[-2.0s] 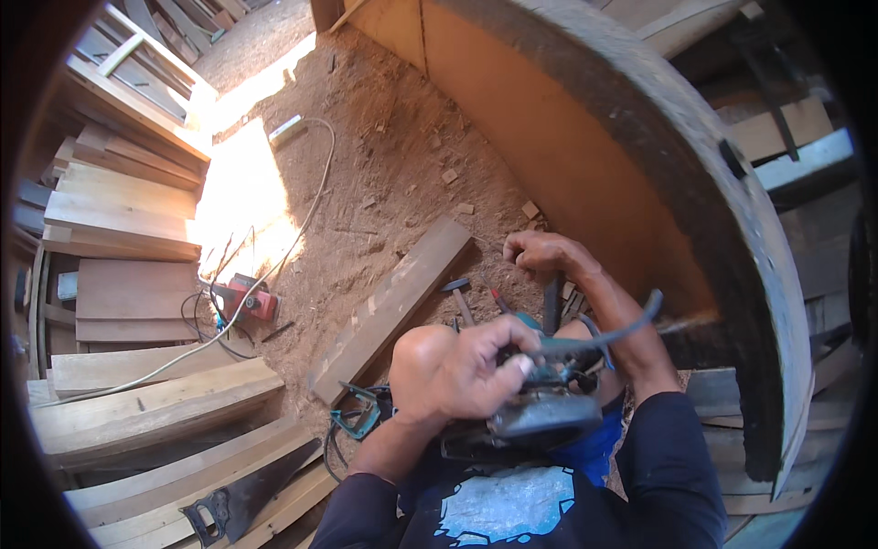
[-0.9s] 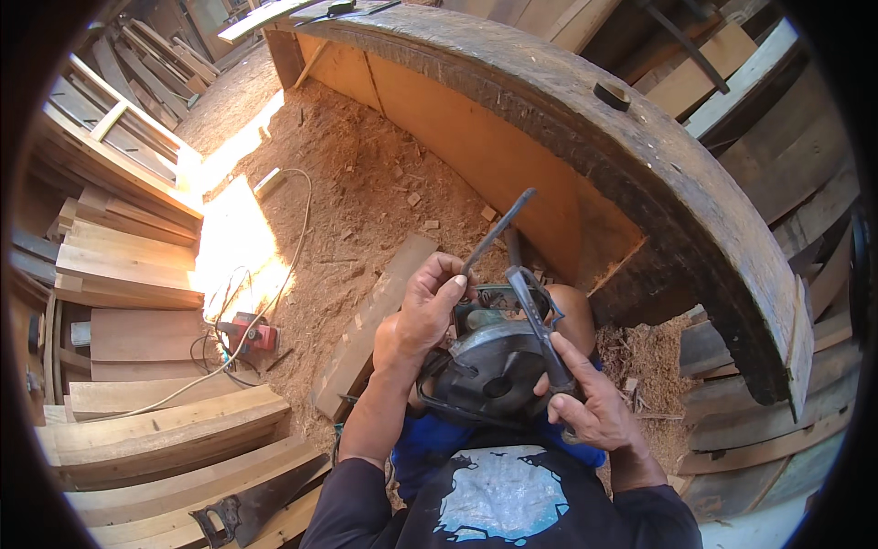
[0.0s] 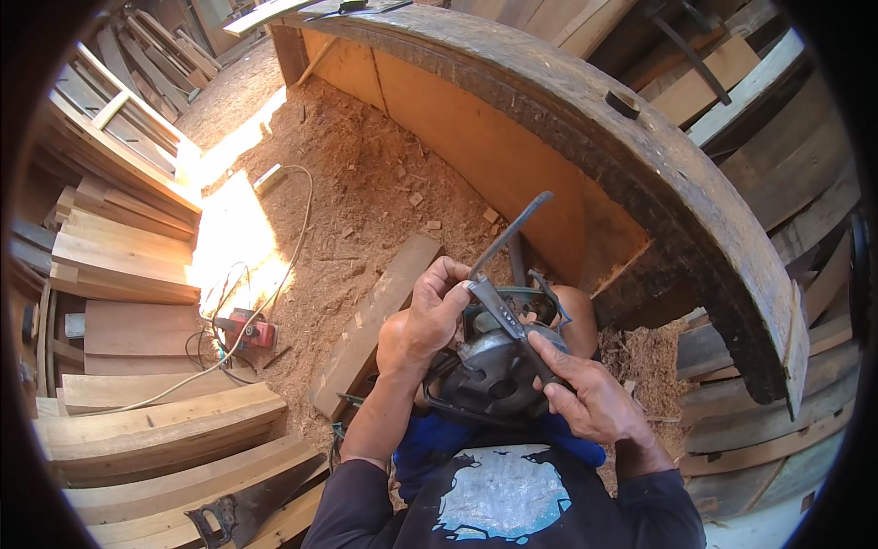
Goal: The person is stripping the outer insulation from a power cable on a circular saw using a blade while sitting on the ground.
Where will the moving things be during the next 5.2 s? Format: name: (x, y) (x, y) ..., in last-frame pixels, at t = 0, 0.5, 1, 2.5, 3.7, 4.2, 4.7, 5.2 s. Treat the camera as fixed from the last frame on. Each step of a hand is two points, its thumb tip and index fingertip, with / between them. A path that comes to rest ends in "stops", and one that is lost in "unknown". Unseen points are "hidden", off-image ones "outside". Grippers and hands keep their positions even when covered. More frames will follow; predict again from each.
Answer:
dark grey power cable: (508, 232) (503, 230) (494, 225) (501, 225) (497, 205) (497, 205) (489, 204) (489, 205)
left hand: (470, 286)/(471, 277) (472, 289)/(473, 285) (478, 292)/(474, 290) (474, 290)/(478, 284) (484, 283)/(485, 277) (491, 282)/(487, 283) (480, 281)/(480, 279) (481, 278)/(478, 278)

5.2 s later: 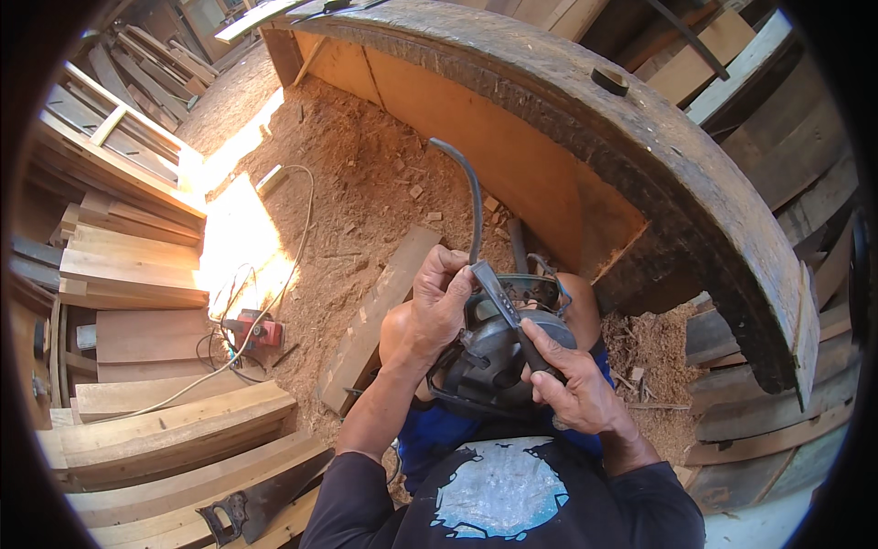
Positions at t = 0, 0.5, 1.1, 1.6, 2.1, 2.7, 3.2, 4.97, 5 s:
dark grey power cable: (476, 194) (485, 194) (480, 193) (491, 199) (492, 198) (531, 234) (533, 241) (523, 216) (523, 215)
dark-handled chisel: (525, 342) (530, 341) (527, 340) (528, 343) (531, 341) (563, 246) (564, 224) (542, 326) (543, 326)
left hand: (472, 268)/(469, 268) (476, 273)/(474, 271) (479, 273)/(475, 272) (478, 273)/(478, 270) (475, 267)/(478, 262) (493, 270)/(504, 276) (514, 281)/(506, 273) (489, 275)/(495, 271) (489, 275)/(494, 271)
right hand: (539, 378)/(526, 324) (543, 379)/(530, 325) (536, 373)/(525, 320) (540, 376)/(527, 323) (542, 369)/(527, 318) (538, 245)/(549, 248) (536, 223)/(546, 230) (544, 341)/(529, 289) (544, 341)/(529, 288)

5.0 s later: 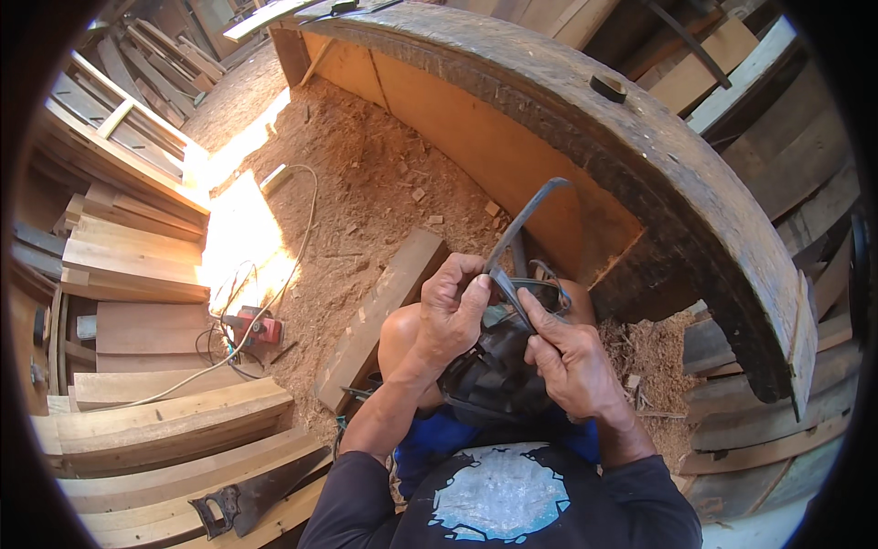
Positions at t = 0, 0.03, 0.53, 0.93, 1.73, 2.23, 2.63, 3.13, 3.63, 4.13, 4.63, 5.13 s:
dark grey power cable: (520, 220) (520, 219) (530, 225) (537, 225) (559, 205) (526, 183) (530, 181) (534, 183) stops
dark-handled chisel: (536, 329) (537, 329) (539, 329) (564, 256) (586, 222) (579, 249) (544, 299) stops
left hand: (485, 277)/(491, 273) (485, 277)/(491, 274) (480, 278)/(488, 274) (482, 270)/(494, 271) (524, 272)/(521, 257) (489, 248)/(493, 246) (493, 252)/(495, 255) (496, 257)/(494, 256) (496, 261)/(495, 256) (496, 264)/(493, 258) (491, 261)/(497, 260) (497, 264)/(502, 261)
right hand: (538, 343)/(524, 292) (538, 344)/(524, 291) (542, 346)/(530, 295) (533, 254)/(528, 229) (555, 209)/(553, 217) (568, 245)/(557, 216) (550, 318)/(539, 267) stops

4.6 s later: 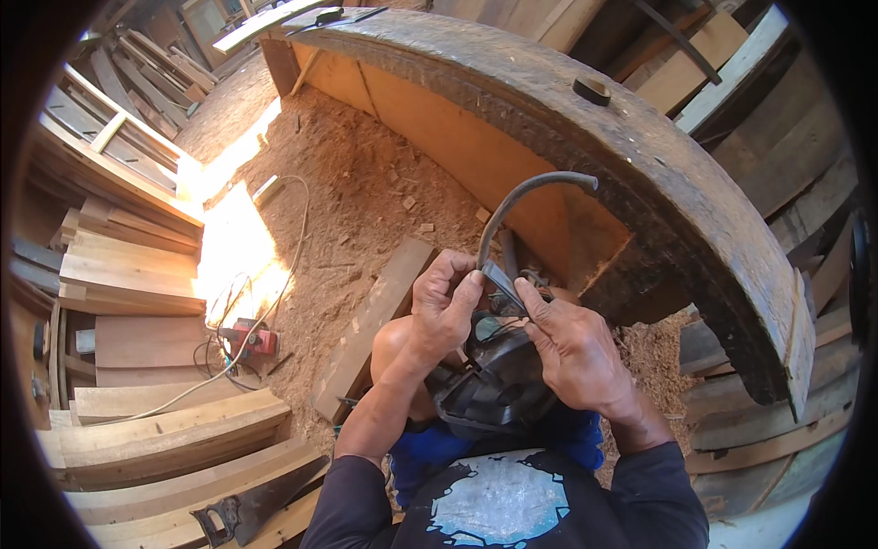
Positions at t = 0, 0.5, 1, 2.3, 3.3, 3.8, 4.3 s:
dark grey power cable: (516, 194) (520, 198) (497, 192) (538, 212) (514, 233) (532, 218) (544, 217)
dark-handled chisel: (528, 310) (531, 311) (533, 314) (590, 310) (540, 257) (563, 250) (566, 250)
left hand: (475, 273)/(482, 272) (481, 276)/(486, 273) (476, 280)/(488, 274) (488, 279)/(491, 273) (497, 305)/(509, 294) (500, 293)/(508, 294) (509, 285)/(524, 288)
right hand: (533, 330)/(521, 278) (535, 328)/(526, 278) (536, 329)/(524, 280) (555, 324)/(550, 297) (501, 250)/(502, 265) (517, 245)/(531, 267) (520, 250)/(524, 264)

